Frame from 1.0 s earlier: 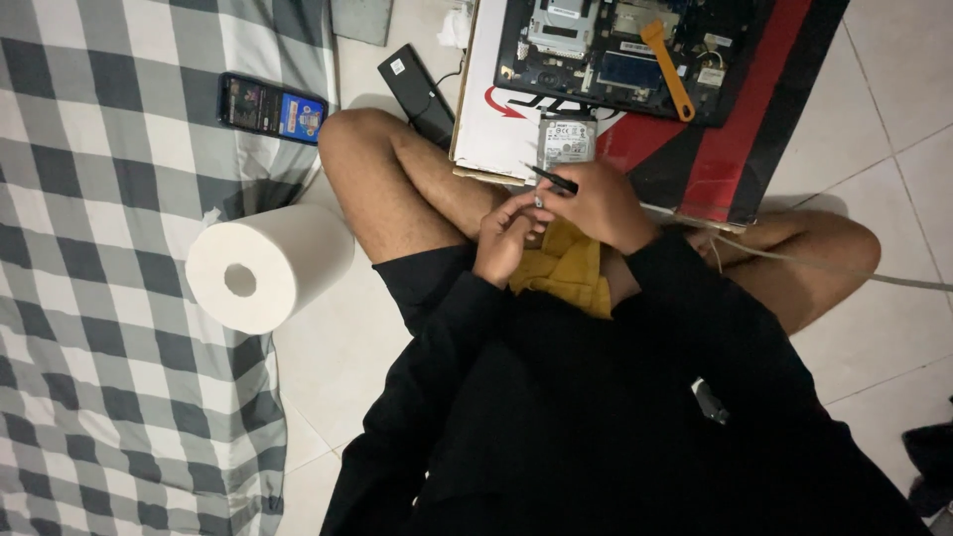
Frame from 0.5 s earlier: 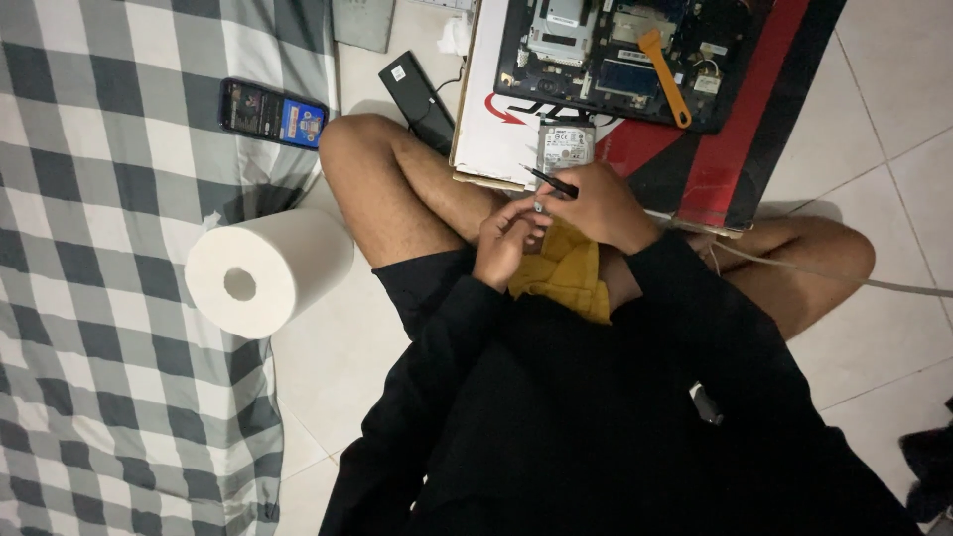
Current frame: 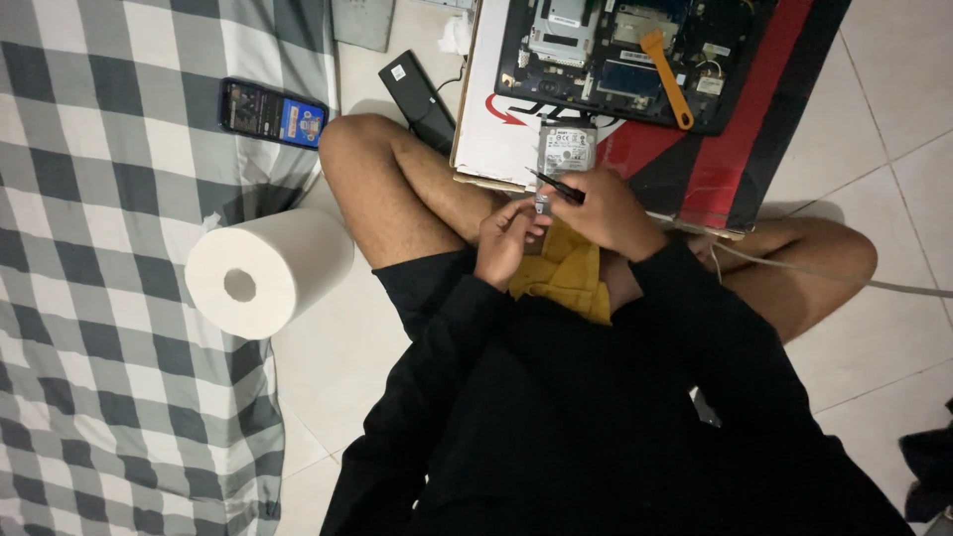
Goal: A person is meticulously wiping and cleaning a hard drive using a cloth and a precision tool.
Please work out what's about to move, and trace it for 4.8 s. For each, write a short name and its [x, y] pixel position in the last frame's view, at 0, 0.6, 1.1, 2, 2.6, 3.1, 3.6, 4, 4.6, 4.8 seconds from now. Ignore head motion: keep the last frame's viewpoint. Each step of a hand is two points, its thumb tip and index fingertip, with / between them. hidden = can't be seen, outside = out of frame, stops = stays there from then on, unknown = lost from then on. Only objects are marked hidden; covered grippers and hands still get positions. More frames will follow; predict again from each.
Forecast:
black precision screwdriver: [561, 188] [561, 202] [537, 207] [588, 235] [583, 311] [692, 386] [693, 356] [696, 315] [637, 228] [611, 192]
left hand: [526, 218]/[541, 204] [534, 217]/[545, 204] [529, 225]/[545, 213] [548, 261]/[564, 255] [549, 292]/[554, 289] [549, 329]/[557, 337] [574, 305]/[581, 313] [582, 270]/[588, 274] [560, 223]/[566, 217] [551, 206]/[554, 199]
right hand: [554, 202]/[562, 214] [555, 203]/[549, 198] [539, 210]/[541, 202] [567, 250]/[565, 256] [596, 317]/[566, 297] [625, 375]/[617, 368] [618, 329]/[620, 325] [620, 289]/[624, 286] [586, 230]/[586, 233] [569, 204]/[567, 209]

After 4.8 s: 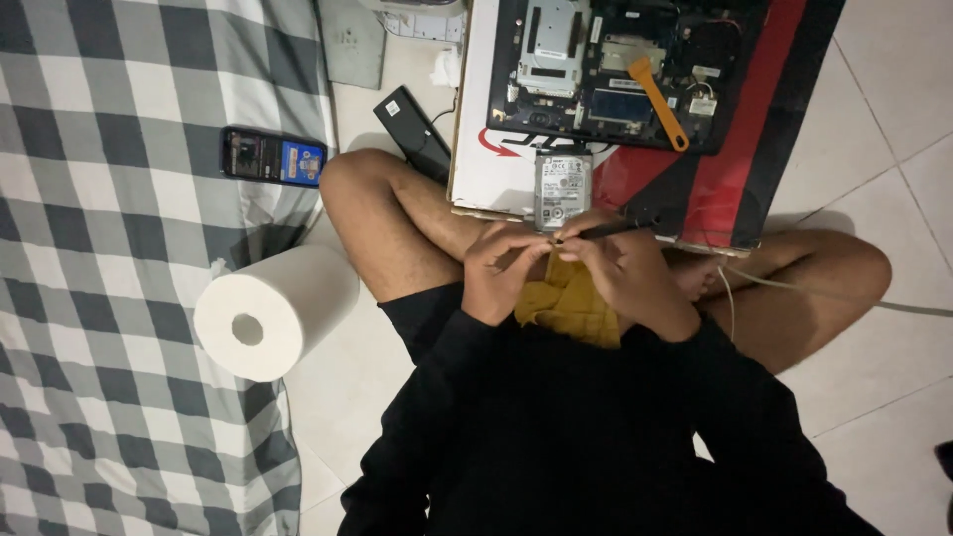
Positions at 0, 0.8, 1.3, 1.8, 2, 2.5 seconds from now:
black precision screwdriver: [603, 231] [593, 214] [579, 217] [581, 209] [581, 203] [586, 192]
right hand: [562, 244]/[560, 248] [561, 226]/[557, 229] [547, 223]/[546, 232] [548, 214]/[541, 225] [548, 210]/[543, 219] [554, 205]/[550, 208]

